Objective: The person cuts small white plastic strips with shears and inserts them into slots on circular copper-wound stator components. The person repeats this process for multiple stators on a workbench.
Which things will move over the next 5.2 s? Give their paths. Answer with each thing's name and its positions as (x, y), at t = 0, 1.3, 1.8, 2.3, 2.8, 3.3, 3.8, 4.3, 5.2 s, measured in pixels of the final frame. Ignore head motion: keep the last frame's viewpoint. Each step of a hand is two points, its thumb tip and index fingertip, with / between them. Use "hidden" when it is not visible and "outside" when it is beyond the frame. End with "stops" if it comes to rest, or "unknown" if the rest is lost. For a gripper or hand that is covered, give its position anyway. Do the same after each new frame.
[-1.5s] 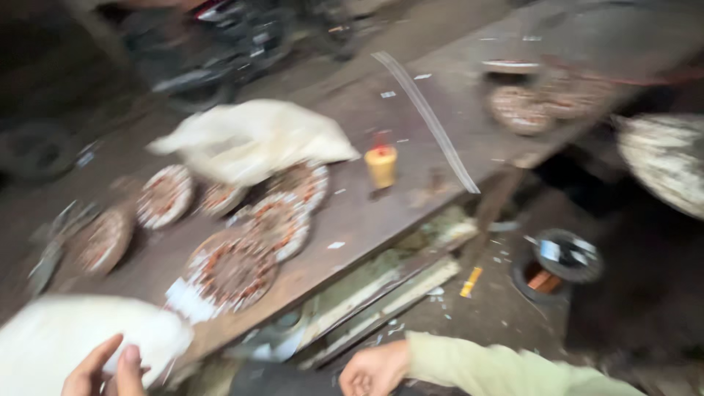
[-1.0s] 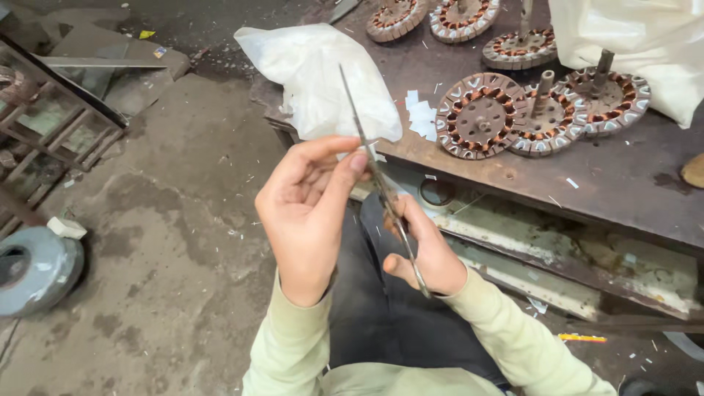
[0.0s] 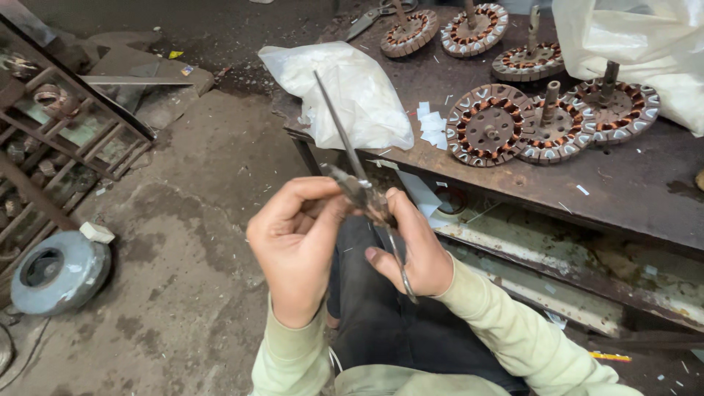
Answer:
large metal shears: (372, 198) (372, 277) (381, 271) (378, 267) (417, 261) stops
copper-wound stator: (489, 125) (489, 125) (489, 125) (489, 125) (489, 125) (489, 125) (489, 125) (489, 125) (525, 113)
small white plastic strip: (362, 185) (296, 165) (305, 176) (269, 156) (386, 192) (456, 189) (480, 183) (504, 118) (518, 116)
left hand: (342, 196)/(340, 183) (294, 171)/(283, 150) (303, 179)/(298, 152) (261, 158)/(255, 143) (381, 198)/(379, 182) (447, 197)/(447, 185) (475, 191)/(464, 191) (480, 104)/(478, 104) (511, 109)/(512, 104)
right hand: (375, 250)/(380, 217) (373, 313)/(380, 307) (391, 315)/(393, 299) (385, 302)/(416, 291) (419, 245)/(420, 233) (468, 199)/(468, 185) (487, 184)/(482, 175) (507, 125)/(512, 117) (525, 113)/(534, 110)

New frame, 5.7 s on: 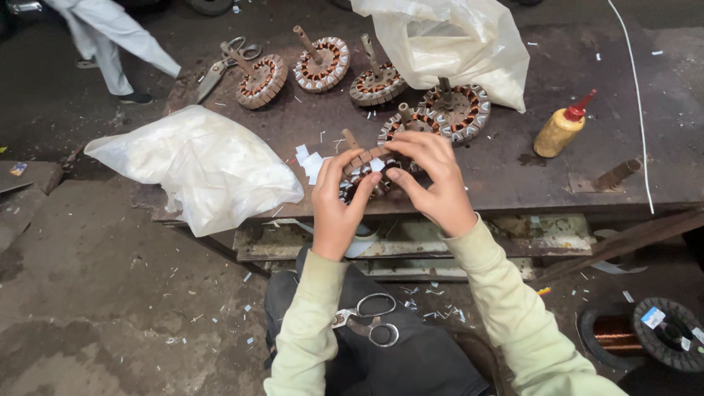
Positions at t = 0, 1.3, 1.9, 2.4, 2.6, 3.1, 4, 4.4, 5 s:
large metal shears: (345, 317) (345, 317) (345, 317) (345, 317) (331, 318) (327, 312) (259, 325) (260, 327) (288, 317)
copper-wound stator: (371, 174) (384, 193) (357, 154) stops
small white plastic strip: hidden hidden hidden hidden hidden (188, 340) (181, 353) (193, 349) (237, 325)
left hand: (376, 175)/(359, 152) (375, 190)/(364, 172) (319, 153)/(320, 142) (320, 156)/(317, 152) (282, 186)/(277, 183) (198, 340)/(183, 325) (192, 354)/(180, 340) (192, 359)/(180, 346) (226, 343)/(217, 332)
right hand: (391, 172)/(393, 144) (385, 188)/(395, 169) (361, 127)/(364, 110) (354, 313)/(343, 291) (377, 340)/(352, 318) (358, 316)/(362, 312) (276, 395)/(296, 353) (273, 392)/(291, 352) (312, 359)/(328, 347)

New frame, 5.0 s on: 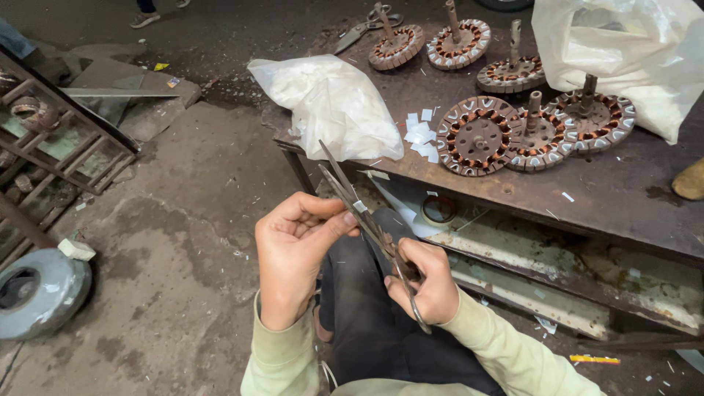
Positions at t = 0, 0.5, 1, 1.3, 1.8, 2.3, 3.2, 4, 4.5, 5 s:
large metal shears: (380, 238) (393, 236) (403, 253) (397, 268) (378, 283) (372, 297) (376, 293) (377, 298) (387, 295) (377, 286)
small white plastic strip: (359, 207) (386, 221) (353, 217) (331, 217) (283, 197) (280, 202) (312, 215) (317, 210) (330, 213) (270, 193)
left hand: (346, 216)/(342, 206) (372, 229)/(370, 217) (343, 220)/(342, 203) (320, 221)/(314, 215) (297, 198)/(283, 182) (292, 203)/(282, 188) (308, 214)/(298, 191) (311, 210)/(302, 196) (329, 215)/(316, 189) (264, 192)/(256, 182)
right hand: (390, 278)/(409, 273) (390, 277)/(412, 268) (393, 286)/(413, 283) (390, 308)/(401, 298) (391, 331)/(385, 318) (386, 345)/(384, 331) (385, 341)/(401, 331) (409, 351)/(387, 333) (405, 342)/(388, 321) (395, 323)/(418, 308)

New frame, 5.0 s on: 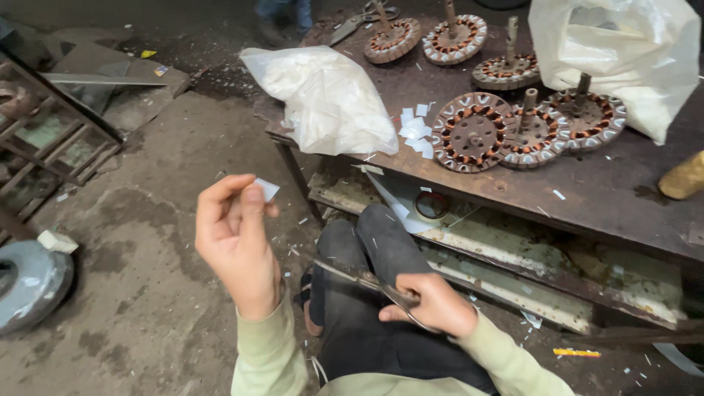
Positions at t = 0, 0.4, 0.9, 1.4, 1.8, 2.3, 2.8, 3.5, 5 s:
large metal shears: (372, 283) (379, 276) (403, 268) stops
copper-wound stator: (473, 132) (473, 132) (473, 132) (473, 132) (473, 132) (473, 132) (477, 147) (473, 149) (488, 154)
small white plastic strip: (265, 189) (370, 219) (418, 216) (439, 220) (448, 209) (517, 122) (507, 119) (501, 131) hidden
left hand: (259, 188)/(250, 177) (364, 220)/(361, 211) (413, 220)/(412, 210) (435, 224)/(437, 222) (439, 210)/(428, 207) (493, 71)/(485, 62) (493, 108)/(502, 108) (496, 138)/(493, 112) (464, 115)/(477, 118)
right hand: (389, 319)/(412, 304) (402, 290)/(402, 272) (428, 227)/(424, 215) (444, 221)/(442, 214) (451, 220)/(453, 200) (515, 126)/(521, 121) (514, 121)/(520, 117) (513, 136)/(518, 114) (517, 100)/(524, 96)

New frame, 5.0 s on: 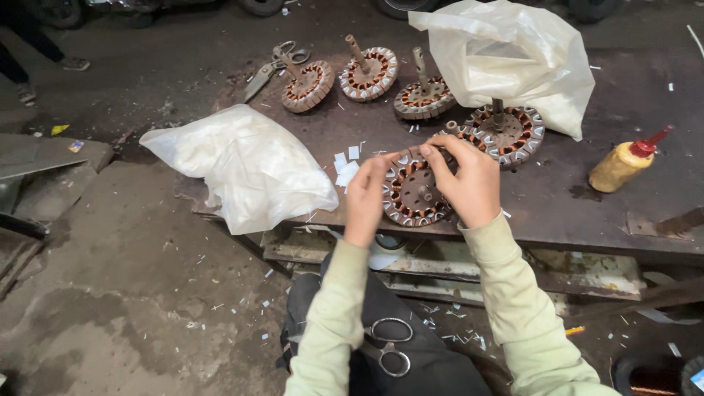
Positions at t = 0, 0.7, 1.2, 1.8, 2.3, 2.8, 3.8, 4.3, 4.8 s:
large metal shears: (364, 341) (364, 341) (356, 334) (362, 341) (331, 351) (333, 344) (337, 342) (346, 365) (344, 385)
copper-wound stator: (418, 187) (407, 184) (397, 182) stops
small white plastic strip: hidden hidden hidden (327, 212) (269, 327) (274, 345) (285, 339) (246, 340) (245, 342)
left hand: (381, 160)/(396, 158) (372, 141)/(371, 136) (361, 172)/(360, 164) (325, 218)/(320, 202) (274, 339)/(257, 318) (286, 349)/(271, 329) (281, 350)/(269, 331) (265, 342)/(253, 327) (237, 347)/(226, 321)
right hand: (424, 145)/(431, 139) (410, 217)/(422, 192) (383, 367)/(363, 343) (376, 355)/(374, 346) outside/(348, 366) (350, 382)/(378, 367) (343, 387)/(371, 362) outside/(362, 388) outside

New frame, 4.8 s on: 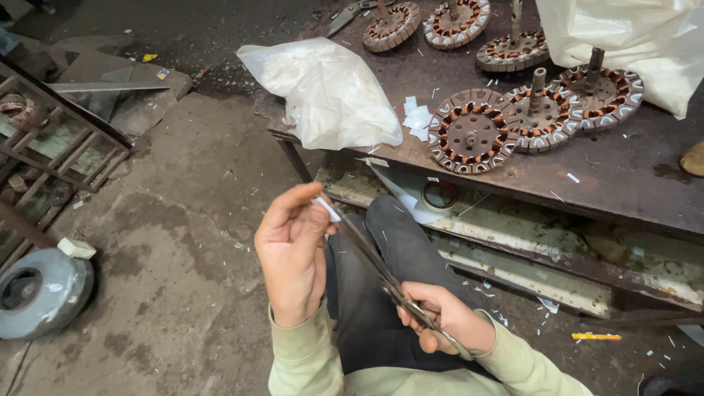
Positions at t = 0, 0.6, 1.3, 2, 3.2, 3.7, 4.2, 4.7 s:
large metal shears: (393, 288) (401, 288) (386, 275) (413, 256) stops
copper-wound stator: (473, 131) (473, 131) (473, 131) (473, 131) (473, 131) (469, 133) (497, 144) (499, 138)
small white plastic strip: (328, 209) (346, 210) (295, 200) (434, 208) (446, 170) (477, 96) (505, 119) (520, 122)
left hand: (321, 210)/(316, 189) (343, 215)/(331, 195) (290, 197)/(281, 186) (425, 214)/(426, 203) (441, 160)/(436, 157) (455, 103)/(465, 103) (496, 113)/(500, 109) (495, 114)/(501, 110)
right hand: (421, 348)/(408, 321) (414, 333)/(412, 317) (406, 307)/(431, 288) (447, 210)/(442, 196) (453, 164)/(459, 157) (481, 95)/(489, 86) (515, 121)/(523, 114) (508, 126)/(530, 113)

